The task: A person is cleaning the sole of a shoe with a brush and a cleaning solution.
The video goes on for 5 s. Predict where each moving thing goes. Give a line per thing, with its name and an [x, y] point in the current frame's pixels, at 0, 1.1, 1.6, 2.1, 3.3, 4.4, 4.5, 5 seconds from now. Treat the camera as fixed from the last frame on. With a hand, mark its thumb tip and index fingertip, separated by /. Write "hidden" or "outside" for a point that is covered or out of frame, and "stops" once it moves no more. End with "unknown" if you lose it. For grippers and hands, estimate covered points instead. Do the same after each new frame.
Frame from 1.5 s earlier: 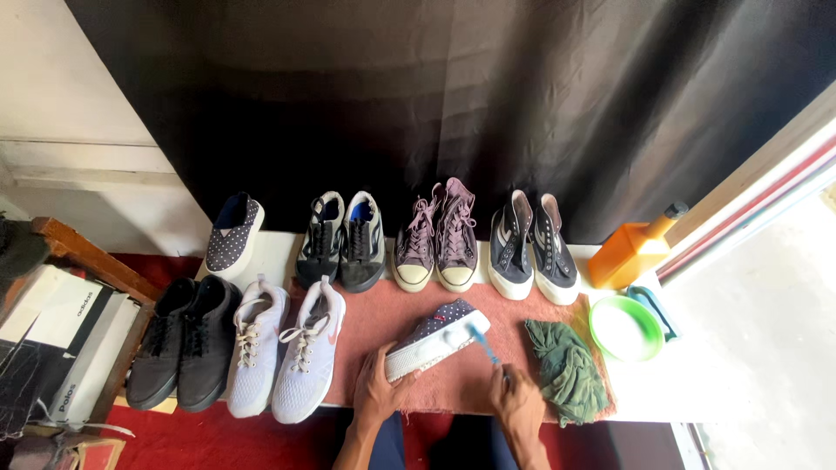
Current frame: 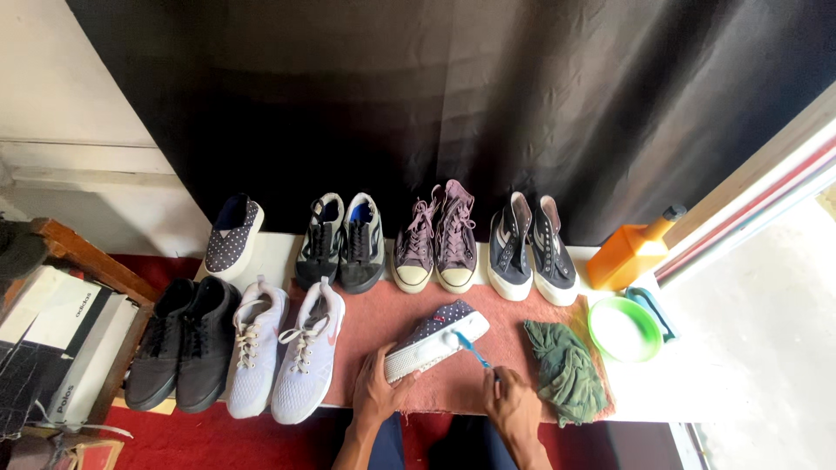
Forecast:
blue toothbrush: [479, 356] [484, 359] [495, 351] [495, 353] [494, 352] [495, 352] [488, 355] [494, 350]

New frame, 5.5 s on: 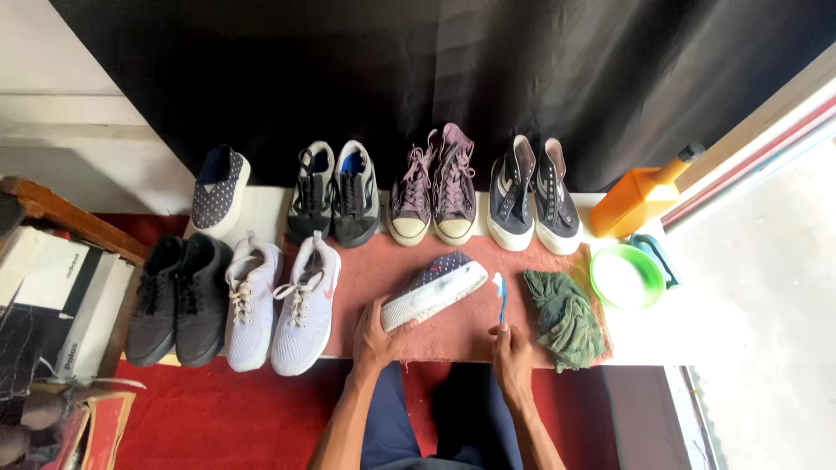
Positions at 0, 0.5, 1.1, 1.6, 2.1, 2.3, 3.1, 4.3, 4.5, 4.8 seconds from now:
blue toothbrush: [503, 304] [485, 305] [457, 307] [482, 300] [463, 307] [480, 305] [478, 305] [622, 280] [659, 288] [642, 288]
right hand: [505, 325]/[488, 335] [485, 323]/[469, 332] [467, 328]/[472, 334] [490, 318]/[492, 329] [474, 326]/[476, 333] [489, 316]/[491, 325] [489, 322]/[490, 325] [625, 305]/[621, 305] [662, 309]/[665, 308] [658, 306]/[657, 308]

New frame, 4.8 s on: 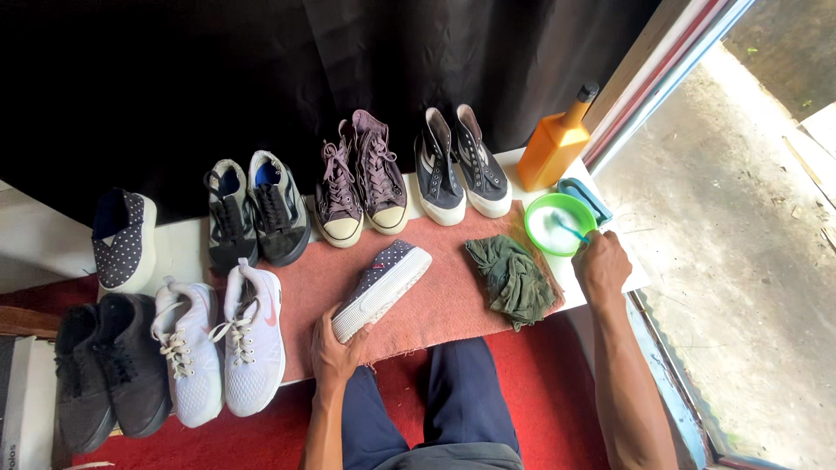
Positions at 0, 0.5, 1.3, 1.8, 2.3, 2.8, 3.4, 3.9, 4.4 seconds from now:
blue toothbrush: [573, 231] [577, 226] [569, 233] [572, 229] [589, 227] [569, 250] [572, 246] [577, 245] [453, 275]
right hand: [590, 245]/[590, 246] [591, 243]/[590, 242] [583, 245]/[581, 247] [584, 240]/[583, 248] [598, 248]/[595, 248] [578, 274]/[579, 275] [581, 269]/[582, 272] [580, 271]/[568, 269] [465, 292]/[457, 297]

